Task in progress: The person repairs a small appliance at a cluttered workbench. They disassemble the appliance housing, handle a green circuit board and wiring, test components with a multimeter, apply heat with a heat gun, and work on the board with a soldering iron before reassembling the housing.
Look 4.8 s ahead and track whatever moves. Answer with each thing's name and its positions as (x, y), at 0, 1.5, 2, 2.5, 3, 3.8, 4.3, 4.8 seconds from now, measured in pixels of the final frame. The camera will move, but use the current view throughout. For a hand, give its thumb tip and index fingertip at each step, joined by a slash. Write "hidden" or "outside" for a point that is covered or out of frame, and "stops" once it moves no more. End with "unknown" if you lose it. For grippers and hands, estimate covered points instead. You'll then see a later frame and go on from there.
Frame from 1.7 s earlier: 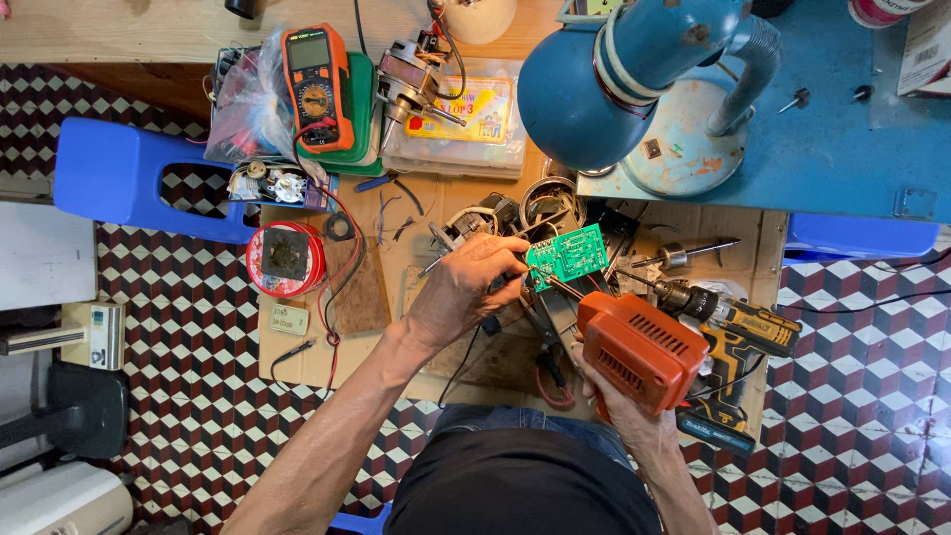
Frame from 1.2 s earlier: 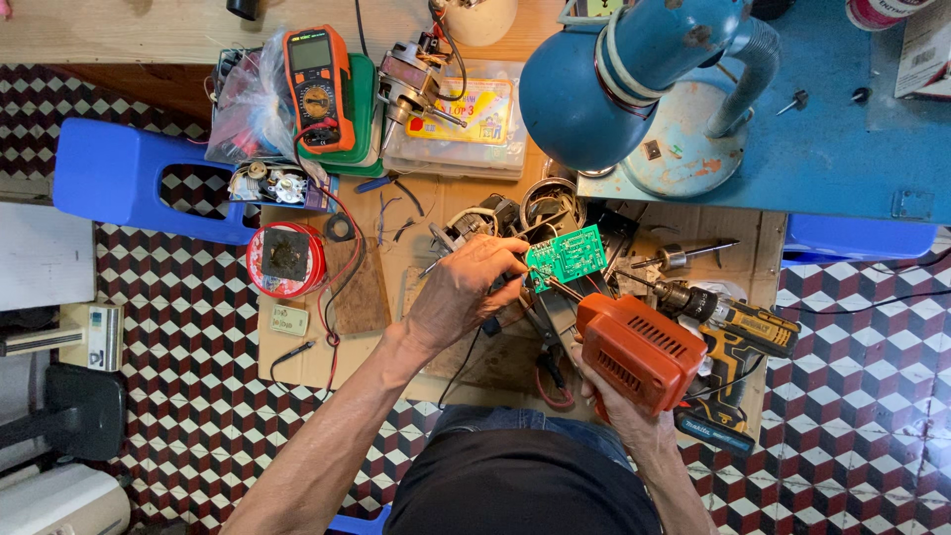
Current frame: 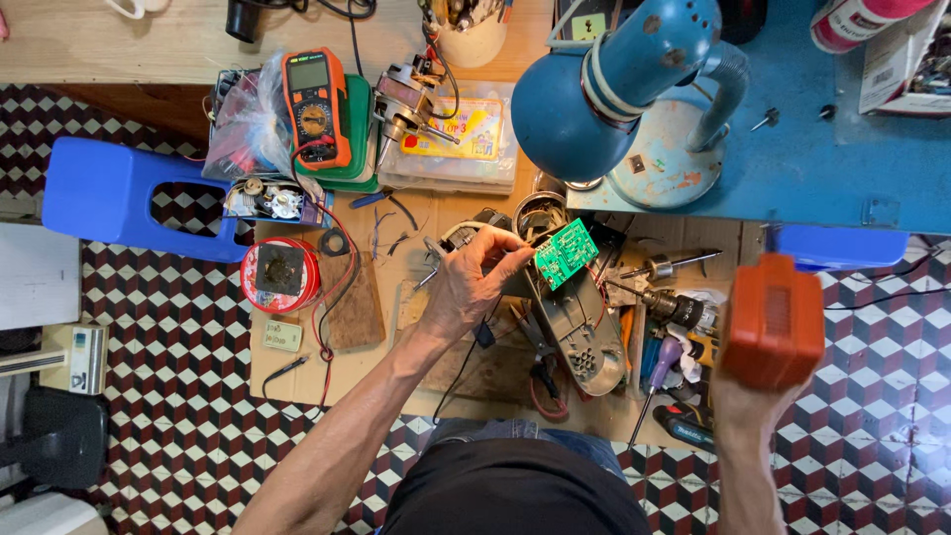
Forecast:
orange soldering gun: (773, 324) (816, 171) stops
green circuit board: (565, 253) (557, 230) (530, 258) (531, 250) (525, 251) (529, 244) (518, 251) (518, 248)
dark grey appliance housing: (580, 330) (502, 285) (507, 319) (499, 312) (499, 309) (504, 302) (492, 300) (480, 301)
black power cord with yellowish plug: (458, 374) (424, 383) hidden hidden hidden hidden hidden hidden
left hand: (525, 253)/(517, 249) (500, 257)/(499, 215) (515, 263)/(511, 216) (511, 246)/(502, 229) (506, 237)/(505, 214) (505, 234)/(502, 221) (510, 229)/(510, 211) (513, 229)/(497, 225)
right hand: (723, 321)/(775, 308) (522, 237)/(526, 233) (536, 223)/(528, 233) (544, 211)/(544, 207) (521, 221)/(527, 220) (543, 213)/(544, 209) (521, 216)/(518, 212) (501, 227)/(512, 209)

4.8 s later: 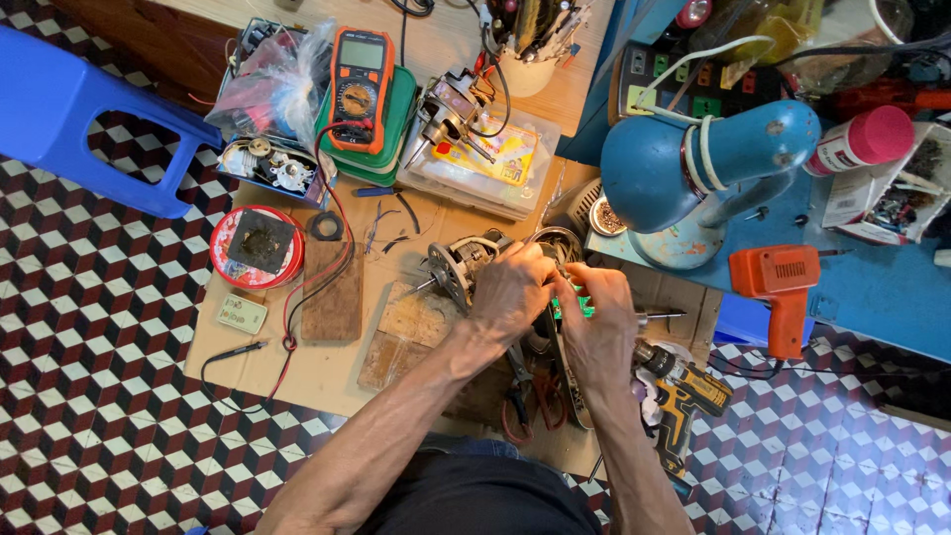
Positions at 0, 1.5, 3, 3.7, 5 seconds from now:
green circuit board: (572, 306) (568, 293) (582, 287) (589, 284) (548, 279)
dark grey appliance housing: (565, 357) (570, 339) (565, 333) (561, 321) (511, 291)
black power cord with yellowish plug: hidden (444, 371) (443, 351) (450, 236) (297, 426)
left hand: (560, 284)/(546, 277) (544, 274)/(551, 264) (532, 260)/(533, 261) (513, 250)/(501, 248) (235, 383)/(236, 403)
right hand: (561, 284)/(571, 270) (575, 281)/(569, 274) (563, 310)/(565, 313) (565, 293)/(570, 295) (512, 313)/(526, 283)

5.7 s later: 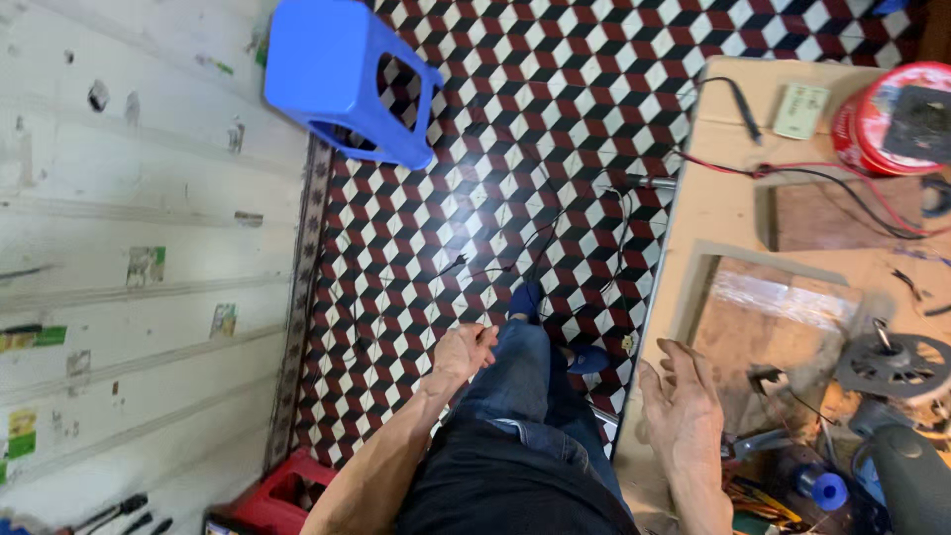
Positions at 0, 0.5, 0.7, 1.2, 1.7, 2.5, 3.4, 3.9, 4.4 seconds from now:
black power cord with yellowish plug: (513, 275) (471, 282) (411, 241) (388, 223) (424, 234) (430, 233) (435, 297) (509, 281) (522, 292)
left hand: (499, 325)/(497, 345) (472, 308)/(470, 314) (416, 266)/(421, 262) (386, 244)/(395, 262) (424, 267)/(435, 276) (426, 262)/(427, 306) (424, 313)/(438, 310) (528, 338)/(537, 327) (544, 318)/(552, 310)
right hand: (643, 363)/(664, 338) (493, 309)/(505, 287) (441, 295)/(453, 277) (406, 273)/(416, 254) (430, 296)/(439, 279) (455, 334)/(474, 318) (440, 458)/(459, 453) (533, 374)/(556, 367) (587, 296)/(599, 295)

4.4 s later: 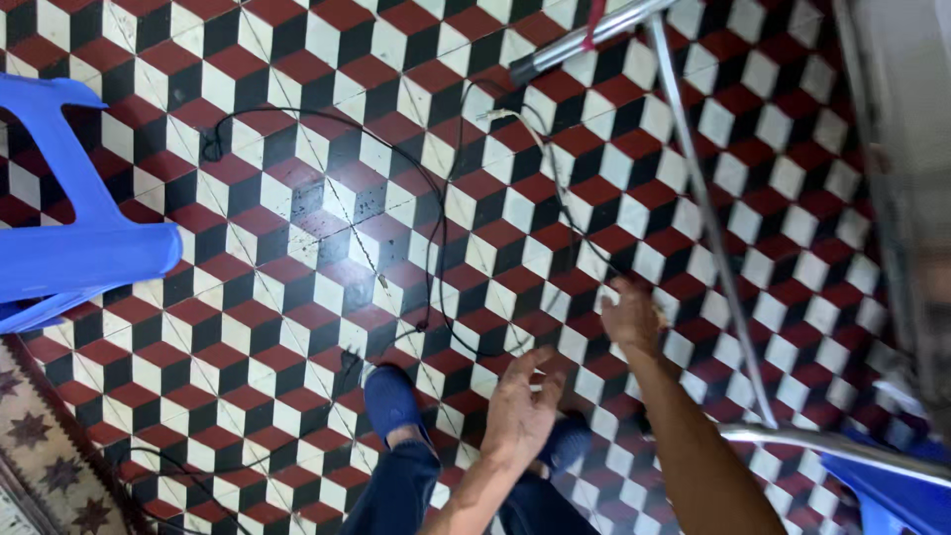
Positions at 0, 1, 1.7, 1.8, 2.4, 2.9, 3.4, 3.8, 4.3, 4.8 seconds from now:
black power cord with yellowish plug: (475, 345) outside hidden hidden hidden hidden hidden hidden hidden hidden
left hand: (554, 375)/(553, 344) (85, 172)/(142, 124) unknown
right hand: (590, 273)/(605, 257) outside unknown

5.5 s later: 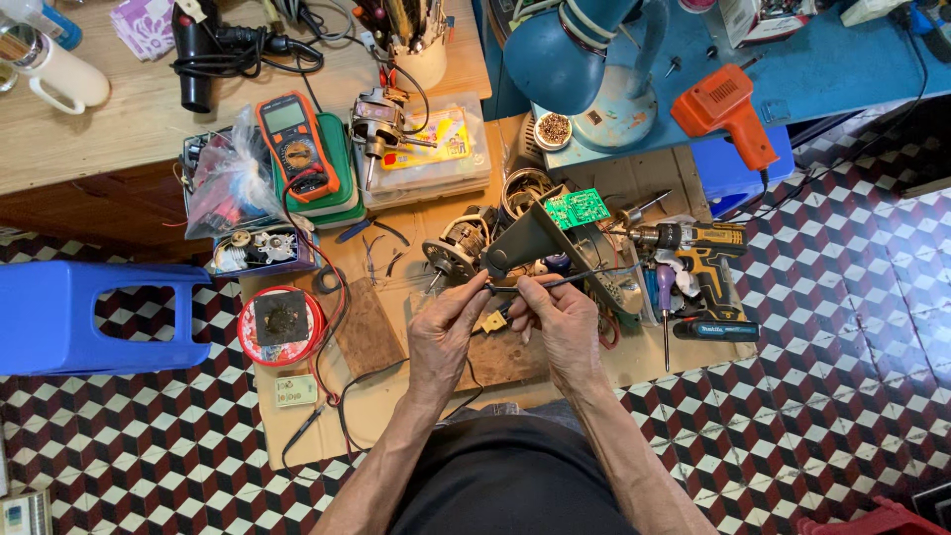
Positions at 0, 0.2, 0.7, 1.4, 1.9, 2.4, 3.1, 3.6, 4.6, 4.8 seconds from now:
black power cord with yellowish plug: (502, 291) (500, 295) (498, 308) (469, 366) (515, 395) (519, 397) (487, 399) (493, 384) (503, 373) (501, 370)
left hand: (484, 301)/(483, 274) (488, 302)/(489, 276) (490, 317)/(492, 299) (467, 375)/(467, 364) (523, 425)/(519, 413) (501, 408)/(520, 411) (471, 397)/(478, 414) (491, 386)/(482, 386) (500, 391)/(491, 388) (494, 380)/(493, 380)
right hand: (529, 284)/(519, 289) (524, 287)/(514, 291) (510, 306)/(504, 326) (485, 362)/(480, 356) (527, 376)/(521, 371) (540, 371)/(533, 365) (506, 406)/(503, 393) (500, 388)/(507, 388) (506, 365)/(526, 365) (507, 362)/(524, 360)

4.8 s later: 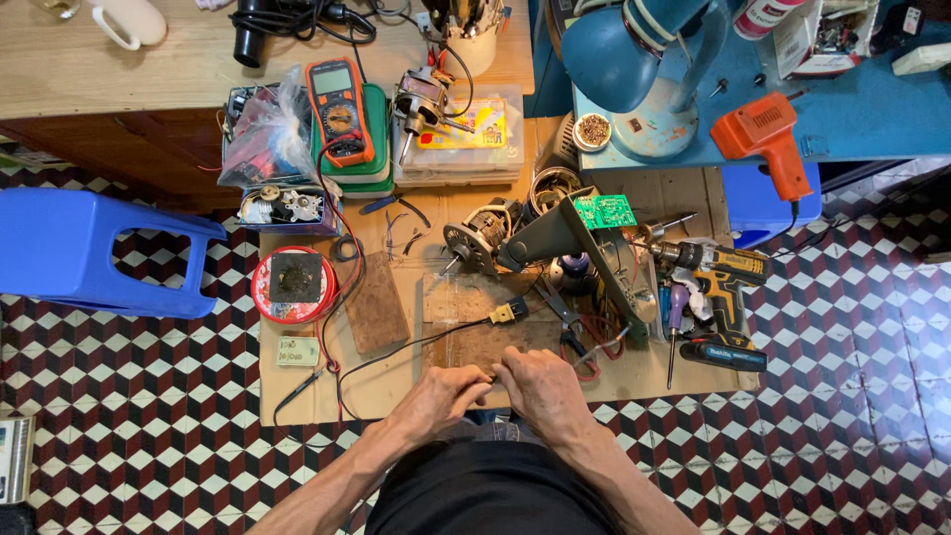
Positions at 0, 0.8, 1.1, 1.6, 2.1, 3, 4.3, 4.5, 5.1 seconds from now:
black power cord with yellowish plug: (492, 377) (464, 322) (467, 309) (443, 271) (326, 220) (352, 171) (344, 162) stops
left hand: (484, 386)/(483, 386) (427, 347)/(425, 335) (455, 323)/(465, 328) (443, 288)/(446, 281) (332, 217)/(346, 215) (367, 150)/(365, 158) (356, 142)/(353, 138) stops
right hand: (500, 370)/(516, 371) (513, 310)/(522, 304) (487, 296)/(500, 291) (445, 252)/(446, 245) (346, 85)/(359, 81) (360, 96)/(379, 112) (371, 107)/(362, 99) stops

